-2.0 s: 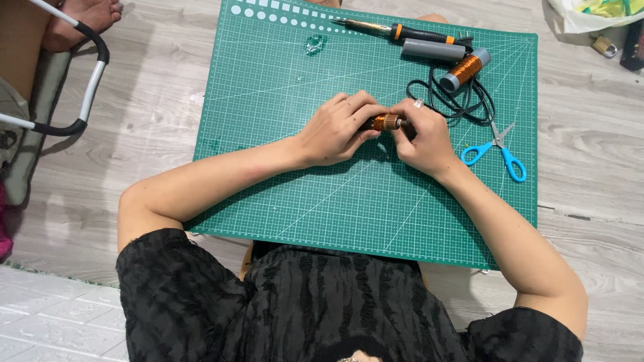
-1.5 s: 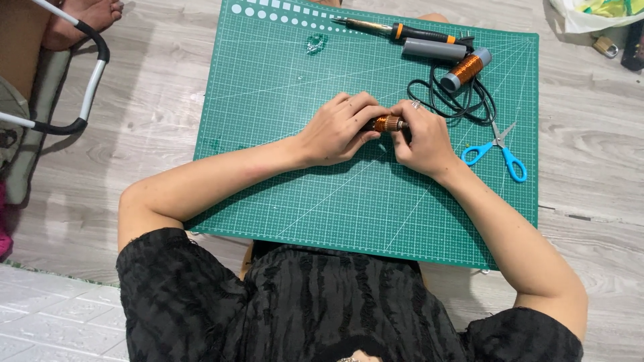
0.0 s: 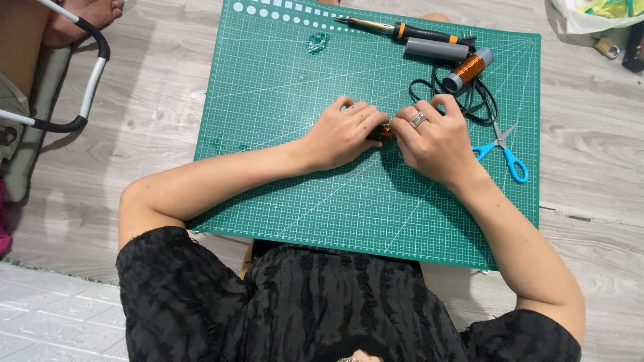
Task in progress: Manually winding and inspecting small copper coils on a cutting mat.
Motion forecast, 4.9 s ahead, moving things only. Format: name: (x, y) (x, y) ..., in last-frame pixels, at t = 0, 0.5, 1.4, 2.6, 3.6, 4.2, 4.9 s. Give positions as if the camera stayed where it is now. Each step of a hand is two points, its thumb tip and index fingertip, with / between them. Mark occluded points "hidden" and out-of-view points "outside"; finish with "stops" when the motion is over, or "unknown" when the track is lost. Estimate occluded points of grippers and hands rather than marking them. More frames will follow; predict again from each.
dark-handled tool wound with copper coil: (383, 131) (381, 123) (374, 118) (369, 114) (360, 110) (357, 108) (351, 101)
thin curled copper wire: hidden hidden hidden (382, 132) (382, 132) (379, 123) (382, 117)
left hand: (384, 140)/(384, 119) (379, 129)/(374, 120) (366, 125)/(379, 102) (372, 122)/(378, 107) (371, 124)/(373, 97) (366, 121)/(373, 95) (361, 112)/(364, 88)
right hand: (394, 119)/(398, 121) (387, 127)/(390, 125) (381, 131)/(384, 128) (385, 133)/(388, 132) (387, 126)/(386, 125) (380, 122)/(382, 117) (391, 121)/(388, 117)

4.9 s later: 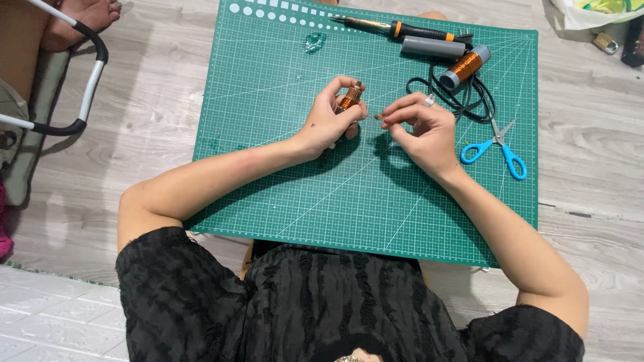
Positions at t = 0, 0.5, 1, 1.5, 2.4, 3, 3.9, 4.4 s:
thin curled copper wire: (379, 117) (374, 120) (381, 118) (380, 122) (380, 117) (386, 113) (374, 104) (374, 103)
left hand: (359, 112)/(362, 88) (360, 112)/(363, 86) (362, 119)/(369, 91) (376, 127)/(371, 96) (365, 95)/(355, 84) (370, 100)/(359, 85) (373, 114)/(364, 89) (371, 111)/(362, 88)

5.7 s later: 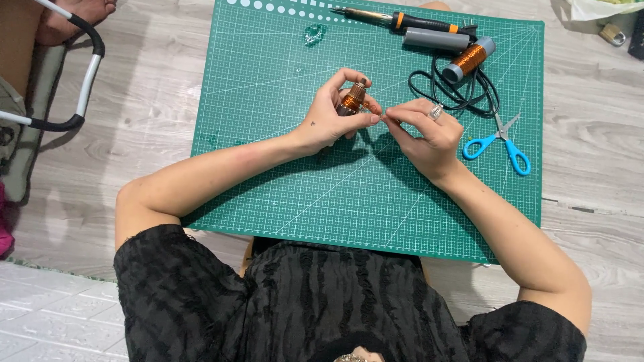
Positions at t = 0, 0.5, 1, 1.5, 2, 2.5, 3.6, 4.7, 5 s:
thin curled copper wire: (374, 113) (376, 111) (376, 114) (373, 109) (373, 115) (374, 121) (365, 127) (370, 131) (368, 134)
left hand: (377, 119)/(368, 82) (376, 118)/(368, 81) (382, 119)/(370, 81) (372, 114)/(365, 81) (371, 109)/(363, 81) (373, 114)/(364, 83) (372, 105)/(362, 80) (372, 107)/(365, 84) (375, 109)/(366, 86)
right hand: (386, 111)/(387, 112) (384, 115)/(381, 121) (389, 113)/(380, 120) (395, 118)/(383, 108) (384, 120)/(385, 113) (384, 123)/(381, 115) (390, 120)/(385, 116) (381, 127)/(380, 123) (381, 127)/(378, 126)

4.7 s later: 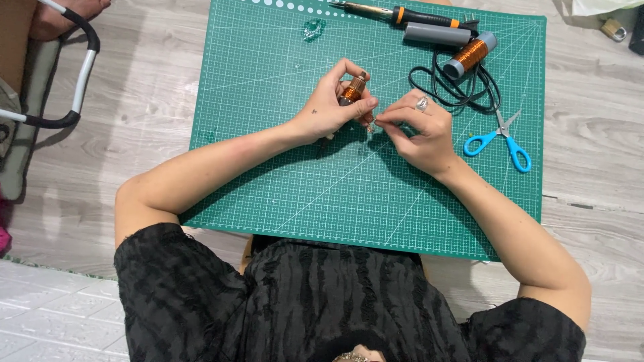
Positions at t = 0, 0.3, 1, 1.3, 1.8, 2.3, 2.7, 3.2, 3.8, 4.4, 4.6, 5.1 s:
dark-handled tool wound with copper coil: (351, 95) (353, 97) (355, 100) (352, 99) (359, 113) (344, 94) (349, 100) (356, 114) (345, 95) (323, 78) (313, 68) (315, 67)
thin curled copper wire: (370, 128) (368, 131) (373, 119) (376, 116) (381, 107) (382, 124) (390, 123) (386, 103) (388, 105) (407, 97) (413, 89) (475, 80)
left hand: (372, 104)/(365, 80) (375, 105)/(366, 82) (378, 109)/(373, 90) (377, 107)/(370, 89) (380, 118)/(377, 109) (361, 94)/(358, 84) (370, 102)/(363, 91) (376, 124)/(373, 109) (368, 104)/(361, 88) (343, 67)/(332, 55) (331, 54)/(320, 46) (334, 54)/(322, 47)
right hand: (381, 123)/(381, 120) (381, 124)/(378, 122) (383, 113)/(385, 114) (389, 115)/(387, 106) (394, 98)/(395, 103) (396, 100)/(390, 109) (394, 116)/(397, 110) (399, 94)/(396, 94) (402, 101)/(400, 96) (415, 96)/(413, 89) (428, 87)/(422, 84) (499, 79)/(492, 74)

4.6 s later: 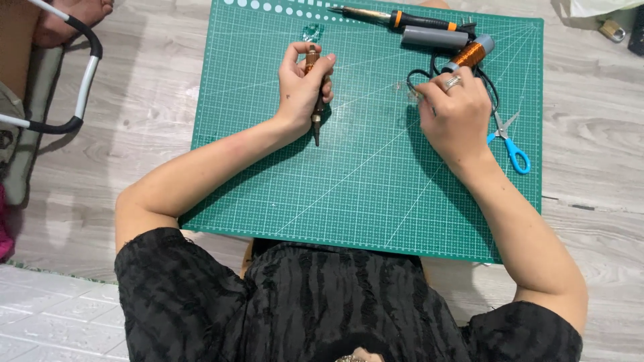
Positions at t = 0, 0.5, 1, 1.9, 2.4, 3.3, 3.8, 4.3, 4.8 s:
dark-handled tool wound with copper coil: (313, 72) (314, 72) (327, 81) (348, 106) (356, 111) (369, 150) (369, 143) (372, 138) (371, 137)
thin curled copper wire: (412, 93) (473, 84) (465, 84) (455, 84) stops
left hand: (331, 59)/(319, 51) (333, 59)/(321, 52) (350, 76)/(339, 62) (350, 83)/(358, 85) (360, 104)/(370, 95) (377, 157)/(379, 145) (373, 151)/(365, 134) (372, 138)/(361, 131) (365, 141)/(365, 126)
right hand: (426, 91)/(420, 88) (497, 82)/(490, 78) (485, 94)/(475, 75) (397, 119)/(372, 113) (401, 120)/(373, 122) (389, 115)/(382, 118) (384, 120)/(386, 120) (382, 124)/(385, 126) (382, 125)/(383, 124)

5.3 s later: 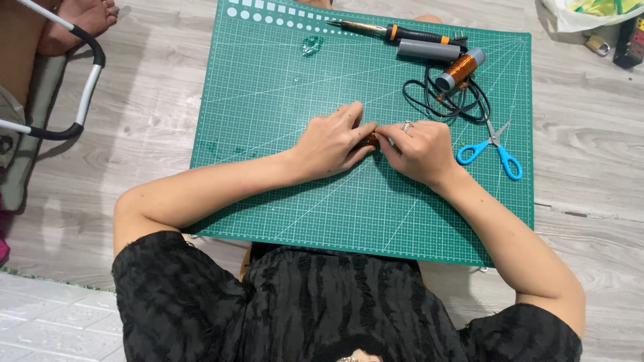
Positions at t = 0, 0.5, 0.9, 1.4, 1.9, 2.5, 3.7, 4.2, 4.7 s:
dark-handled tool wound with copper coil: (370, 139) (366, 125) (363, 116) (362, 116) (369, 128) (356, 104) (369, 144) (376, 164) (366, 143)
thin curled copper wire: (449, 95) (449, 95) (449, 95) (449, 95) (449, 95) (436, 90) (391, 102) (443, 108) (412, 102)
left hand: (373, 143)/(371, 126) (372, 136)/(359, 120) (373, 127)/(359, 109) (370, 128)/(362, 110) (375, 130)/(370, 114) (365, 111)/(360, 96) (379, 154)/(384, 137) (382, 174)/(388, 165) (380, 147)/(385, 134)
right hand: (381, 129)/(384, 131) (385, 127)/(380, 126) (383, 129)/(373, 122) (388, 123)/(375, 118) (400, 114)/(386, 109) (381, 155)/(372, 158) (394, 128)/(382, 123) (406, 123)/(388, 118) (387, 144)/(374, 146)

